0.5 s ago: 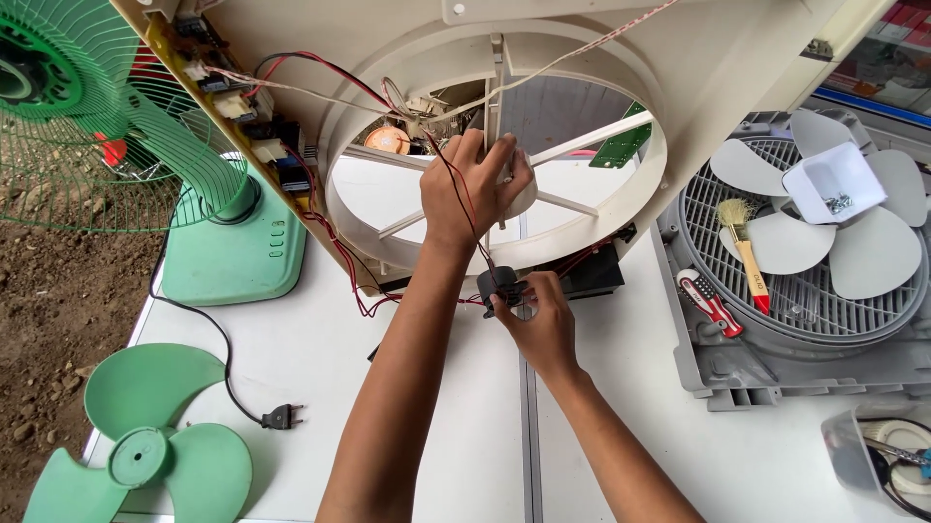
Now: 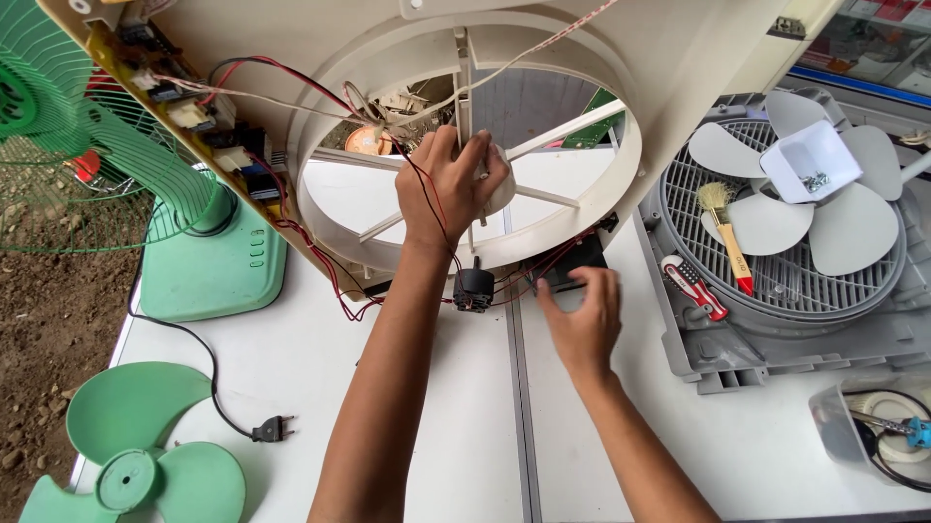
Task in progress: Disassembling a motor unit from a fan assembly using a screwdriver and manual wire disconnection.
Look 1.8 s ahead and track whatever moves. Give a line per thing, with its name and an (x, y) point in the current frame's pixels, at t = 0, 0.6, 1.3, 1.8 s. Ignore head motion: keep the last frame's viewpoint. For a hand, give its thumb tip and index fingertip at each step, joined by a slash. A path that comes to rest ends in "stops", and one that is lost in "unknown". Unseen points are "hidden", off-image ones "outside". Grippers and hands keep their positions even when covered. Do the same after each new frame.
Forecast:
black rectangular battery: (572, 264) (572, 276) (567, 326) (572, 327)
right hand: (536, 287)/(565, 278) (529, 298)/(597, 275) (538, 362)/(598, 335) (582, 188)/(664, 167)

